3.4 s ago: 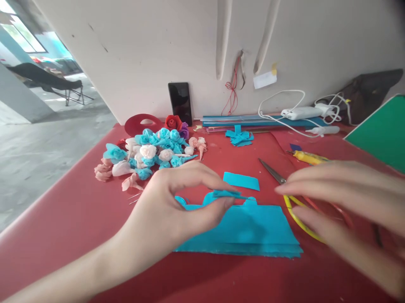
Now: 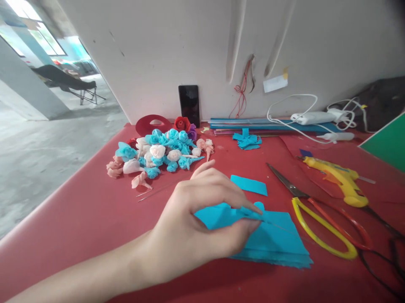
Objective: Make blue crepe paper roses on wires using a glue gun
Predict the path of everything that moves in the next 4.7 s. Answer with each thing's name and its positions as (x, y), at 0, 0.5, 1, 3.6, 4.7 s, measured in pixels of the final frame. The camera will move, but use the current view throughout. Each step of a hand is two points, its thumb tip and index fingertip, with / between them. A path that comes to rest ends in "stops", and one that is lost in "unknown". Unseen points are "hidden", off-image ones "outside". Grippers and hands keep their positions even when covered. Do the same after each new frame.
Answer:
blue crepe paper rosebud on wire: (248, 214) (249, 215) (247, 214) (257, 230) (245, 195)
left hand: (252, 220)/(261, 223) (257, 223)/(262, 222) (252, 221)/(261, 224) (261, 234)/(285, 236) (257, 206)/(266, 208)

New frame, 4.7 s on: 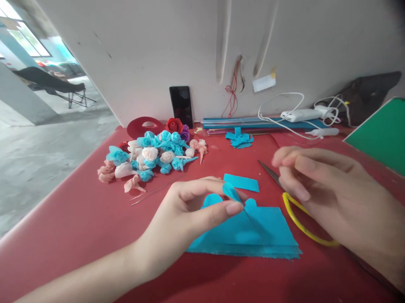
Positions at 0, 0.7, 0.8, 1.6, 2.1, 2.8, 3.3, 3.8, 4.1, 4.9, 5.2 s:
blue crepe paper rosebud on wire: (232, 194) (231, 195) (231, 194) (230, 192) (231, 192) (219, 175) (215, 171) (238, 209) (245, 223) (250, 240) (247, 237)
left hand: (243, 204)/(250, 205) (244, 211)/(243, 210) (244, 207)/(242, 206) (242, 203)/(242, 208) (242, 204)/(242, 209) (227, 183)/(222, 186) (225, 177)/(221, 182) (235, 206)/(243, 209) (233, 209)/(251, 213) (235, 221)/(257, 226) (232, 220)/(268, 227)
right hand: (286, 157)/(283, 168) (278, 221)/(277, 237) (288, 205)/(291, 229) (271, 159)/(281, 155) (273, 157)/(275, 151) (255, 138)/(254, 136) (239, 135)/(238, 132) (228, 209)/(223, 217) (236, 221)/(224, 227) (231, 223)/(221, 230) (231, 216)/(233, 233)

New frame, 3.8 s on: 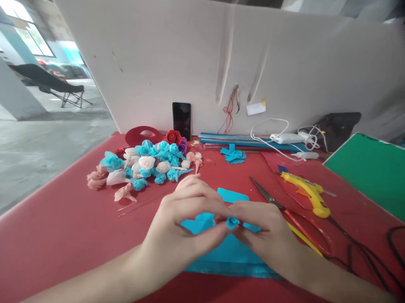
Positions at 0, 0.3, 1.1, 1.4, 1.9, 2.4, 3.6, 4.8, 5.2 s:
blue crepe paper rosebud on wire: (232, 222) (238, 236) (242, 253) (239, 250) (235, 220) (253, 176) (256, 154) (273, 185) (267, 183)
left hand: (229, 219)/(237, 222) (227, 222)/(244, 225) (228, 234)/(249, 238) (226, 234)/(258, 240) (233, 224)/(251, 215) (211, 189)/(220, 191) (229, 216)/(233, 230) (231, 226)/(238, 218) (204, 202)/(212, 205)
right hand: (223, 222)/(217, 230) (231, 233)/(218, 240) (225, 235)/(215, 243) (226, 229)/(226, 247) (227, 225)/(214, 235) (234, 197)/(225, 204) (248, 180)/(237, 175) (250, 197)/(250, 199) (252, 195)/(260, 207)

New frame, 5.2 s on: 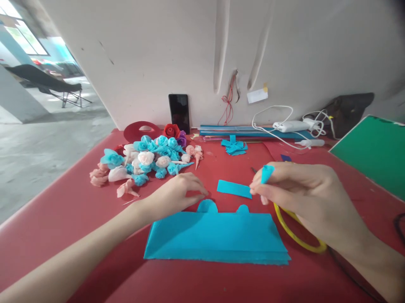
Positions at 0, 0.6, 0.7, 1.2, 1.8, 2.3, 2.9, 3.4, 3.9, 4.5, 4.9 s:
blue crepe paper rosebud on wire: (266, 173) (246, 198) (246, 199) (256, 213) (255, 211) (255, 210) (255, 208) (255, 206) (254, 207) (253, 205) (252, 195)
small blue crepe paper petal: (243, 210) (243, 210) (243, 210) hidden hidden hidden hidden hidden hidden (244, 208) (245, 200)
left hand: (204, 195)/(213, 197) (209, 201)/(221, 203) (220, 203)/(232, 206) (245, 211)/(241, 208) (241, 208)/(243, 212) (241, 208)/(242, 214) (240, 207)/(245, 209) (242, 209)/(244, 215) (245, 211)/(246, 218) (245, 206)/(245, 200) (242, 194)/(239, 194)
right hand: (250, 186)/(259, 198) (248, 206)/(262, 220) (251, 206)/(263, 219) (262, 219)/(281, 228) (263, 216)/(280, 224) (261, 219)/(273, 225) (260, 216)/(274, 223) (263, 213)/(280, 219) (258, 216)/(266, 223) (258, 215)/(262, 221) (259, 203)/(270, 214)

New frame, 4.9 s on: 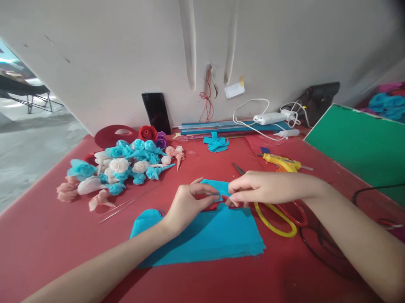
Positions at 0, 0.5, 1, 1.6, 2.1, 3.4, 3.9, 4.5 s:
blue crepe paper rosebud on wire: (226, 194) (231, 180) (227, 189) (230, 187) (229, 186) (222, 189) (221, 188) (219, 185)
small blue crepe paper petal: (221, 199) (209, 181) (209, 191) (210, 191) (210, 190) (211, 192) (211, 190) (209, 186)
left hand: (219, 193)/(218, 193) (206, 181)/(213, 180) (211, 192)/(218, 182) (214, 198)/(222, 179) (215, 194)/(224, 179) (222, 200)/(234, 182) (221, 198)/(232, 177) (222, 196)/(221, 173)
right hand: (231, 202)/(242, 211) (217, 202)/(226, 208) (213, 211)/(223, 216) (216, 214)/(227, 225) (216, 210)/(228, 234) (208, 203)/(227, 224) (212, 206)/(229, 235) (212, 206)/(231, 243)

